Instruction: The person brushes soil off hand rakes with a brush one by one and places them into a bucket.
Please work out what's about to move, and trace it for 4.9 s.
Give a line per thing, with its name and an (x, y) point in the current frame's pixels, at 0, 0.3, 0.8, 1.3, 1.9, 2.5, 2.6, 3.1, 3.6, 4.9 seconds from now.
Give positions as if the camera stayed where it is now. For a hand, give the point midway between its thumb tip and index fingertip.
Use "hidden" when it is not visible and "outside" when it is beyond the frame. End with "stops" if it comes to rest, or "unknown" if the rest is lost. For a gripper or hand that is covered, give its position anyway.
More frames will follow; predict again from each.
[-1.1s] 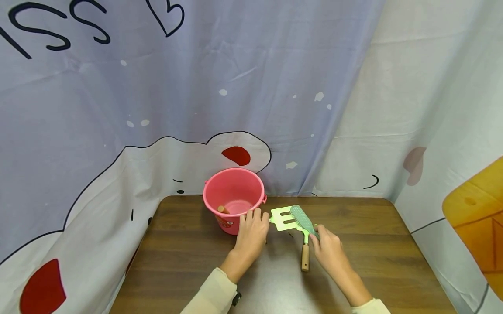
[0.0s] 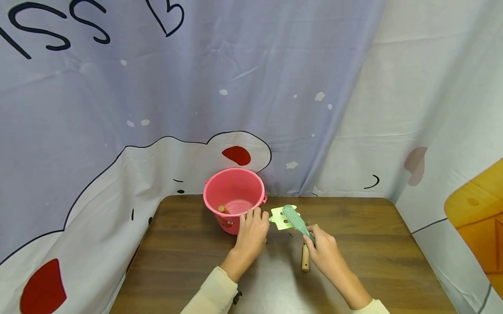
mint green cleaning brush: (299, 223) (291, 225) (297, 223) (312, 222) (308, 220) (292, 221) (294, 221) (305, 221) (317, 221) (297, 225)
right hand: (305, 232) (297, 233) (303, 231) (317, 231) (313, 229) (298, 231) (300, 231) (310, 230) (321, 230) (303, 235)

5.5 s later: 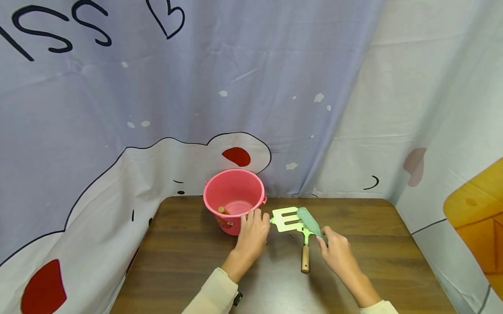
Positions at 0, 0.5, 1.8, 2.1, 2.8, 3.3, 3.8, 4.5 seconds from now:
mint green cleaning brush: (312, 225) (321, 222) (297, 226) (306, 226) (325, 228) (325, 227) (326, 226) (329, 222)
right hand: (318, 234) (326, 231) (304, 235) (312, 234) (329, 237) (330, 236) (331, 235) (334, 233)

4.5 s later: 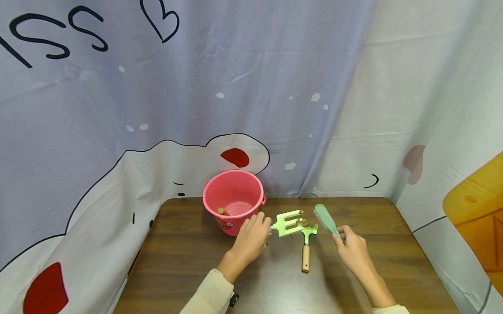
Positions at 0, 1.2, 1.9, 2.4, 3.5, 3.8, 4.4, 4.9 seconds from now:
mint green cleaning brush: (329, 222) (294, 229) (305, 227) (309, 226) (308, 225) (297, 228) (301, 228) (319, 226)
right hand: (333, 232) (300, 239) (311, 236) (315, 235) (314, 234) (304, 237) (308, 237) (324, 234)

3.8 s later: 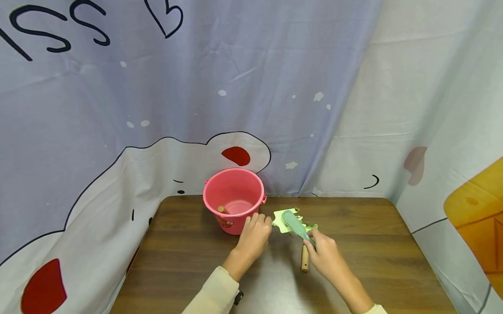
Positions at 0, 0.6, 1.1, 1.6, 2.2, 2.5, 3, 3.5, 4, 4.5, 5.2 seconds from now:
mint green cleaning brush: (298, 228) (302, 228) (320, 225) (314, 222) (297, 227) (303, 227) (318, 230) (316, 221) (296, 227) (309, 227) (319, 222)
right hand: (304, 237) (309, 237) (324, 234) (319, 231) (304, 236) (309, 237) (323, 238) (321, 231) (304, 238) (315, 237) (324, 231)

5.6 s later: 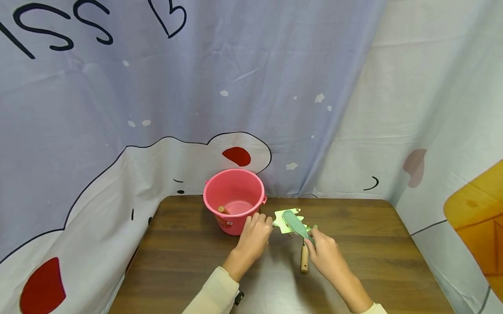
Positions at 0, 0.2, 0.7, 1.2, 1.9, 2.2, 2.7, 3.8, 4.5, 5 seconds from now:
mint green cleaning brush: (298, 227) (302, 228) (314, 227) (321, 224) (304, 225) (311, 226) (323, 225) (301, 221) (316, 220) (298, 223)
right hand: (306, 235) (308, 235) (320, 237) (327, 234) (311, 235) (318, 235) (329, 235) (308, 230) (322, 229) (305, 233)

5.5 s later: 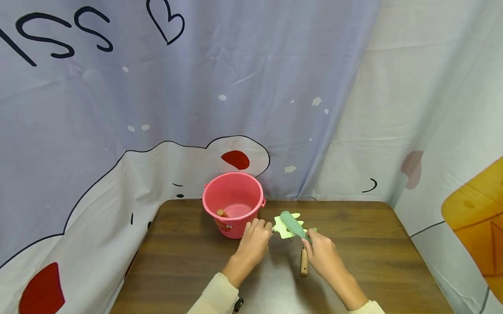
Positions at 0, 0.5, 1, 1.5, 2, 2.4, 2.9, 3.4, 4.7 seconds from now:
light green three-pronged hand fork: (280, 227) (279, 229) (267, 217) (244, 204) (234, 202) (236, 201) (236, 205) (235, 215) hidden
mint green cleaning brush: (296, 227) (310, 227) (324, 231) (325, 229) (326, 230) (326, 233) stops
left hand: (268, 230) (264, 233) (254, 223) (235, 214) (228, 216) (229, 209) (230, 204) (232, 209) (252, 199)
right hand: (303, 237) (316, 237) (329, 240) (331, 239) (332, 240) (331, 243) stops

